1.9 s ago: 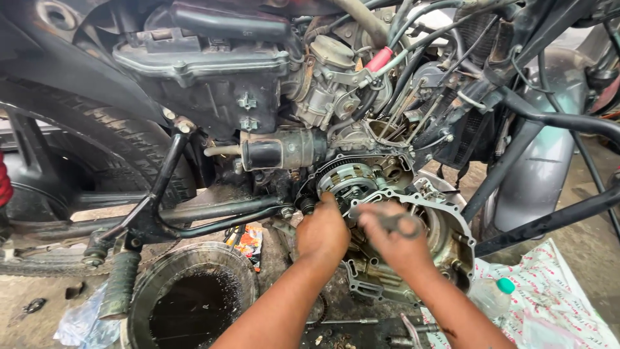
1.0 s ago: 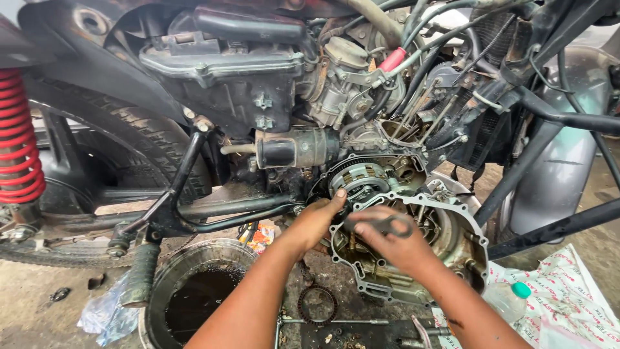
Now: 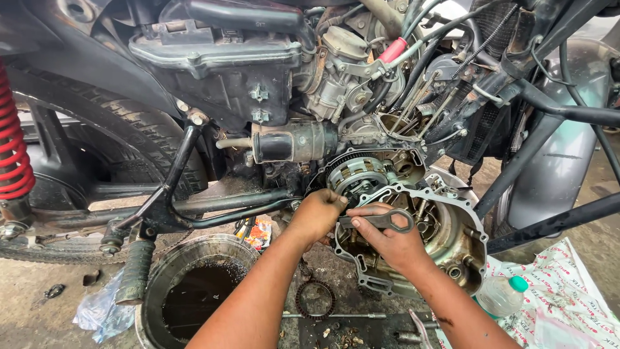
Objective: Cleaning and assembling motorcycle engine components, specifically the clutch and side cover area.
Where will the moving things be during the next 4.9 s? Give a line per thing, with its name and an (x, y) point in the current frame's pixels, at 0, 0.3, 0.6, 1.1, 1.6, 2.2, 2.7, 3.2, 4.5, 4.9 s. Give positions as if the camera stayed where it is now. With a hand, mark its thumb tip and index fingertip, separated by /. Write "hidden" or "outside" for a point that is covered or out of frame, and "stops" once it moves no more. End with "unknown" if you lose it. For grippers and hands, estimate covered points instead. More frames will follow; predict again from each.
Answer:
flat metal tool with ring end: (380, 221) (378, 222) (377, 218) (373, 223) (377, 230) (373, 229) (374, 232) (374, 233) (380, 235) (379, 232)

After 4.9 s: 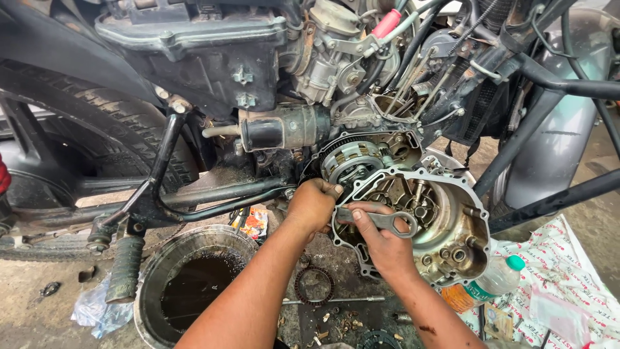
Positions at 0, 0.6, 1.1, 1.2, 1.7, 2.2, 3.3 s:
flat metal tool with ring end: (379, 220) (379, 225) (379, 223) (379, 223) (379, 223) (381, 225) (396, 227)
right hand: (357, 215)/(352, 209) (359, 218)/(353, 212) (360, 217)/(353, 211) (360, 217)/(353, 211) (361, 216)/(354, 210) (363, 213)/(355, 210) (382, 222)/(373, 217)

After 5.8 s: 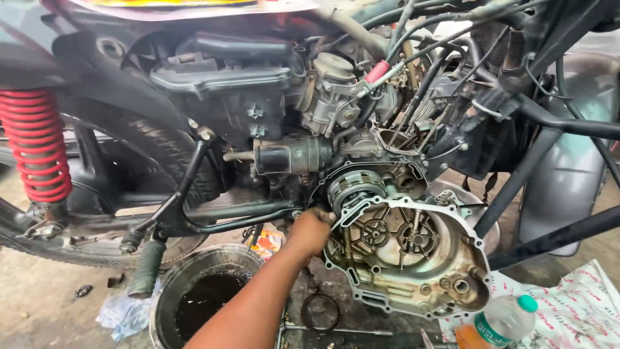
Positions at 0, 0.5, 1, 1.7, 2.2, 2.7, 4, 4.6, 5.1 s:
metal clutch side cover: (407, 257) (406, 264) (415, 263) (419, 258) (422, 262) (422, 260) (436, 256) (425, 259) (420, 250)
dirty grey rag: hidden hidden hidden (347, 288) (367, 299) (388, 315) (396, 321) (382, 308) (414, 321)
left hand: (334, 218)/(331, 225) (327, 222)/(327, 228) (340, 224)/(338, 232) (346, 221)/(343, 229) (350, 226)/(345, 231) (349, 227)/(342, 232) (353, 240)/(349, 233) (356, 240)/(349, 229) (347, 235)/(344, 228)

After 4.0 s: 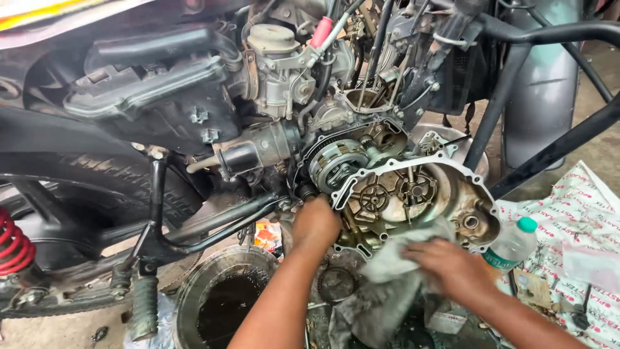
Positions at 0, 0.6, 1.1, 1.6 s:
metal clutch side cover: (415, 208) (405, 214) (399, 207) (395, 214)
dirty grey rag: (389, 281) (374, 272) (407, 275) (455, 281)
left hand: (331, 215)/(326, 208) (334, 214)/(325, 204) (324, 211)/(320, 205) (324, 210)/(318, 197)
right hand: (420, 273)/(402, 254) (415, 276)/(392, 249) (442, 279)/(432, 254) (495, 274)/(492, 260)

